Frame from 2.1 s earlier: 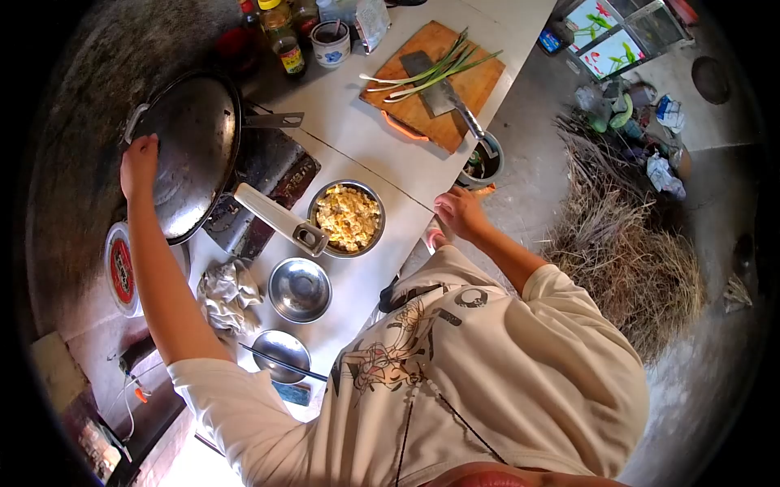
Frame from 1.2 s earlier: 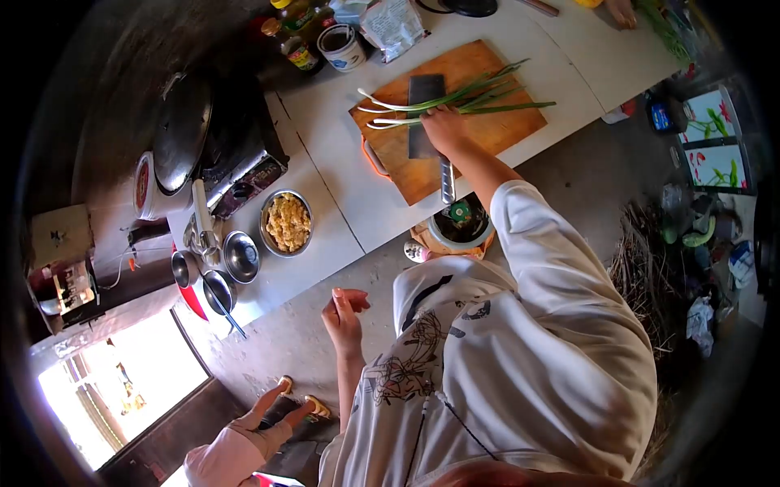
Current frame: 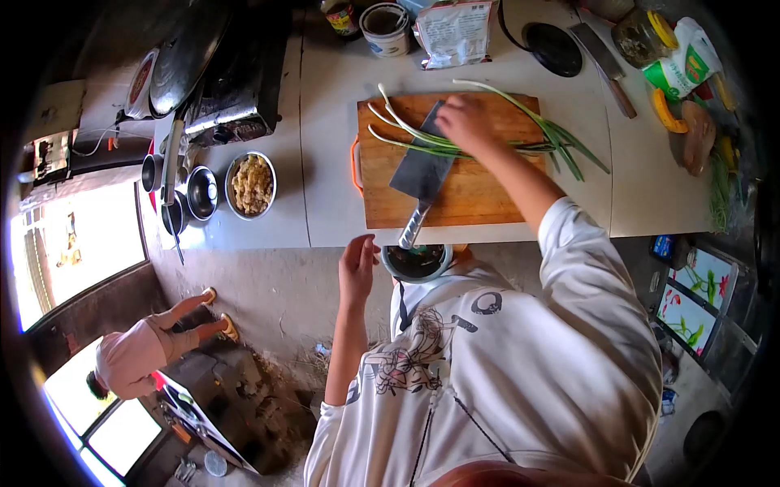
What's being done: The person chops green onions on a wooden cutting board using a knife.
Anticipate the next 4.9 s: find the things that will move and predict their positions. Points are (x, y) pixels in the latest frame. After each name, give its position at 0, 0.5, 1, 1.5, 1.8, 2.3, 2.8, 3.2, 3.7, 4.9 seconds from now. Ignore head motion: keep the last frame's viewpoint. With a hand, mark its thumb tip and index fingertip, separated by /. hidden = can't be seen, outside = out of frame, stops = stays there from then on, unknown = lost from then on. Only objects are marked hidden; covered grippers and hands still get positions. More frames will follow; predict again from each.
steel cleaver with metal handle: (423, 167) (423, 167) (423, 167) (423, 167) (423, 167) (423, 167) (423, 167) (463, 164) (555, 170) (470, 191)
bunch of green onions: (441, 145) (466, 137) (472, 136) (461, 137) (467, 136) (278, 196) (291, 240) (350, 221) (431, 178) (413, 187)
single green onion: hidden hidden (522, 140) (510, 141) (510, 141) (516, 144) (564, 101) stops
left hand: (368, 241)/(375, 237) (380, 197)/(379, 192) (399, 124)/(410, 102) (399, 142)/(399, 139) (392, 141)/(373, 119) (218, 185)/(234, 169) (299, 238)/(294, 220) (391, 212)/(390, 195) (458, 188)/(459, 154) (421, 190)/(420, 185)
right hand: (440, 122)/(443, 120) (444, 124)/(446, 117) (484, 123)/(487, 115) (439, 139)/(440, 129) (435, 133)/(439, 133) (498, 137)/(501, 127) (421, 194)/(445, 154) (476, 219)/(500, 171) (566, 217)/(574, 213) (488, 249)/(496, 232)

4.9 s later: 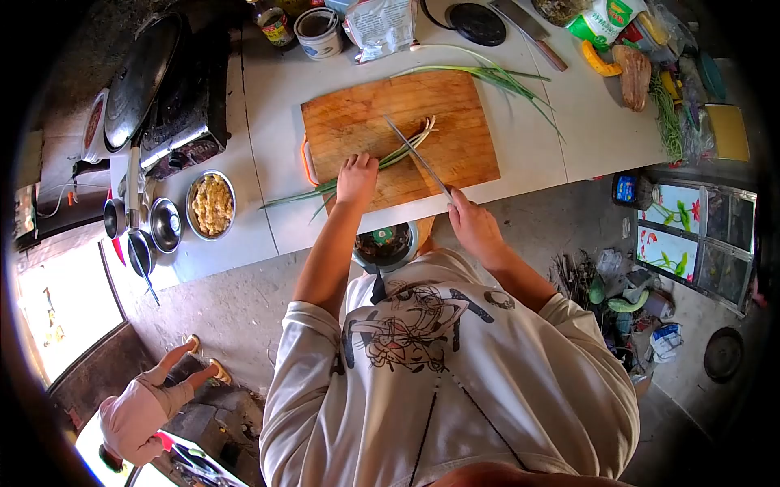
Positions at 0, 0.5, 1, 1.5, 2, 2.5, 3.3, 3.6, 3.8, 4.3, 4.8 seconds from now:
steel cleaver with metal handle: (420, 158) (421, 137) (386, 170) (378, 156) (404, 140) (354, 178) (348, 174) (356, 177) (397, 179) (475, 164) (473, 162)
bunch of green onions: (366, 170) (369, 165) (370, 162) (374, 152) (367, 142) (353, 148) (361, 146) (364, 145) (369, 141) (377, 139) (365, 133)
left hand: (374, 172)/(372, 167) (376, 166)/(375, 160) (364, 181)/(355, 166) (353, 177)/(350, 171) (367, 156)/(351, 141) (336, 184)/(326, 170) (335, 180)/(333, 178) (316, 177)/(313, 177) (326, 141)/(323, 137) (358, 158)/(353, 144) (340, 146)/(340, 138)
right hand: (450, 206)/(454, 190) (444, 176)/(448, 173) (427, 206)/(431, 202) (417, 183)/(422, 185) (442, 173)/(440, 176) (402, 207)/(406, 202) (385, 200)/(396, 203) (402, 205)/(407, 203) (443, 221)/(439, 214) (498, 209)/(490, 212) (496, 206)/(491, 221)

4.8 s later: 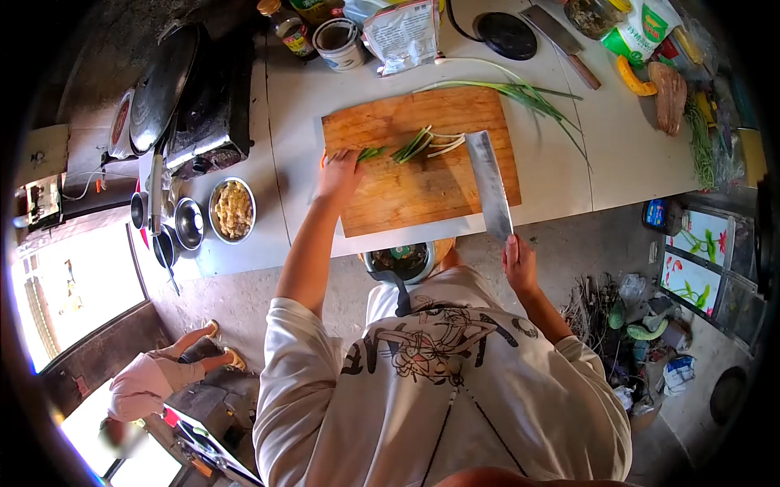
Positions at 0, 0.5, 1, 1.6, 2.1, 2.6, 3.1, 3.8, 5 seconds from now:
steel cleaver with metal handle: (490, 190) (507, 193) (501, 181) (486, 159) (476, 163) (448, 171) (411, 183) (413, 176) (492, 162)
bunch of green onions: (384, 151) (419, 141) (412, 131) (448, 141) (423, 146) (413, 155) (419, 154) (422, 150) (431, 146)
left hand: (358, 163)/(358, 155) (417, 153)/(409, 142) (400, 134)/(396, 128) (447, 157)/(441, 133) (448, 161)/(433, 130) (394, 161)/(396, 142) (387, 155)/(388, 151) (382, 164)/(383, 156) (434, 158)/(420, 131)
right hand: (511, 236)/(505, 250) (523, 236)/(514, 251) (520, 226)/(509, 240) (506, 204)/(505, 202) (503, 203)/(499, 196) (473, 223)/(471, 226) (432, 229)/(435, 218) (435, 220)/(439, 220) (511, 205)/(510, 208)

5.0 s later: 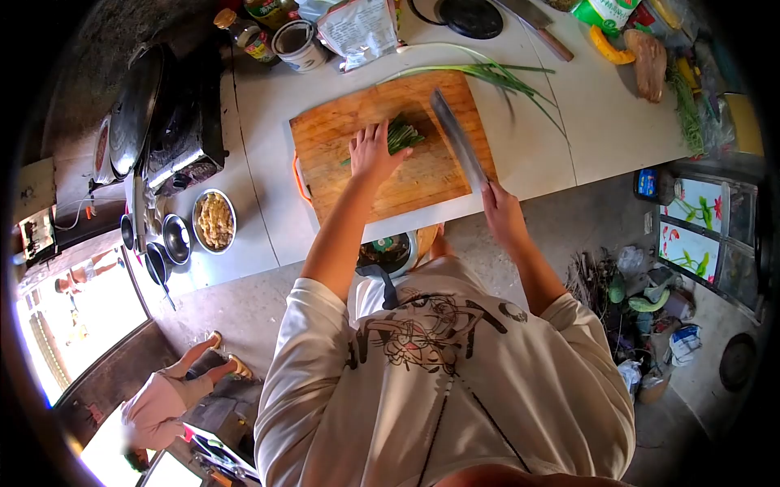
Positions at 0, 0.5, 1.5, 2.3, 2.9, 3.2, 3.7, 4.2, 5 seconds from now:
steel cleaver with metal handle: (461, 145) (417, 143) (404, 150) (462, 145) (476, 160) (476, 154) (488, 142) (463, 145) (418, 142)
bunch of green onions: (399, 135) (392, 148) (389, 150) (381, 161) stops
single green onion: (495, 65) (495, 65) (495, 65) (495, 65) (484, 61) outside (362, 140) (354, 142) (354, 147)
left hand: (403, 147)/(386, 121) (397, 164)/(382, 134) (395, 160)/(381, 138) (404, 109)/(398, 99) (484, 62)/(486, 60) (479, 1)/outside (352, 141)/(353, 138) (342, 146)/(348, 145) (338, 167)/(335, 160)
right hand: (484, 187)/(485, 190) (449, 180)/(453, 178) (437, 185)/(438, 179) (487, 185)/(482, 187) (498, 195)/(489, 194) (501, 191)/(487, 198) (512, 174)/(505, 197) (488, 180)/(481, 203) (440, 181)/(442, 179)

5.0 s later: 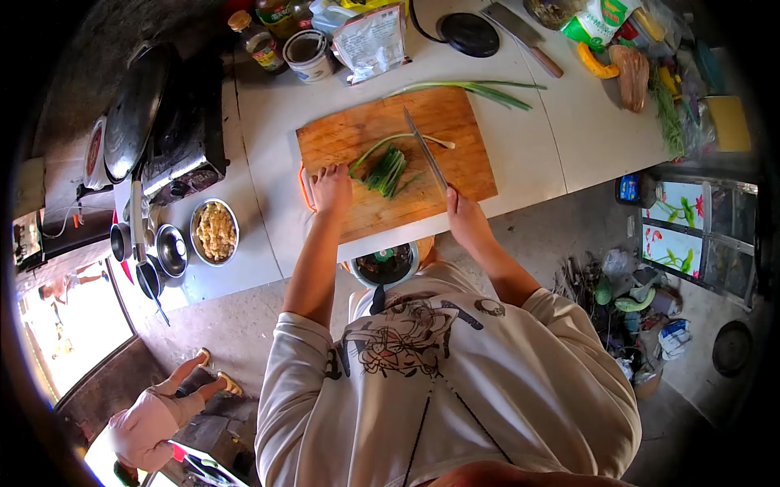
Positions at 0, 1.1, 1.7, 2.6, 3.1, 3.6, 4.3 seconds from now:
steel cleaver with metal handle: (428, 155) (412, 140) (504, 157) (456, 127) (439, 130) (447, 125) (440, 128)
single green onion: (361, 158) (373, 129) (418, 122) (393, 117) (388, 126) (390, 121) (384, 127)
left hand: (346, 178)/(343, 171) (359, 148)/(356, 142) (415, 127)/(435, 117) (394, 134)/(391, 114) (380, 139)/(389, 120) (381, 131)/(385, 120) (372, 143)/(376, 123)
right hand: (449, 191)/(448, 190) (443, 175)/(439, 176) (519, 196)/(506, 213) (480, 161)/(476, 159) (468, 167)/(465, 168) stops

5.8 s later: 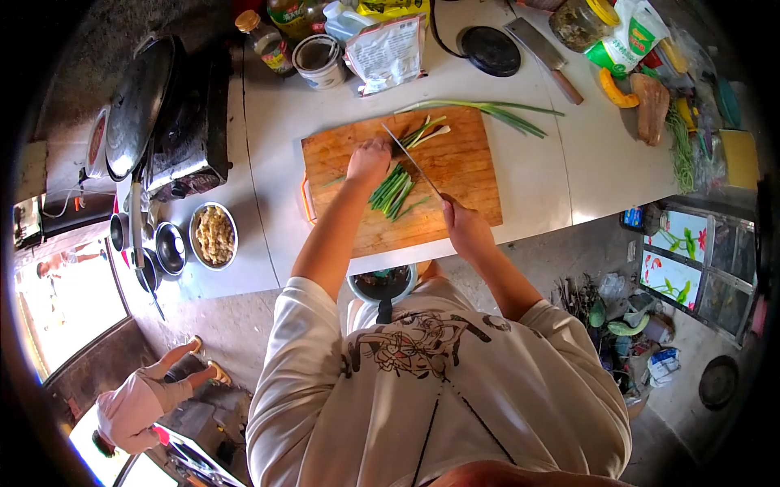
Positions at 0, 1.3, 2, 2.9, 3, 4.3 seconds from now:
steel cleaver with metal handle: (416, 164) (416, 168) (482, 171) (495, 184) (497, 183) (459, 202)
single green onion: (407, 141) (408, 140) (426, 132) (433, 132) (431, 129) hidden
left hand: (381, 158)/(382, 153) (384, 158)/(382, 152) (414, 139)/(415, 134) (426, 166)/(424, 159) (428, 141)/(423, 131) (413, 207)/(397, 174)
right hand: (446, 205)/(445, 200) (449, 209)/(449, 205) (502, 219)/(489, 227) (513, 226)/(502, 242) (515, 224)/(503, 242) (481, 239)/(473, 251)

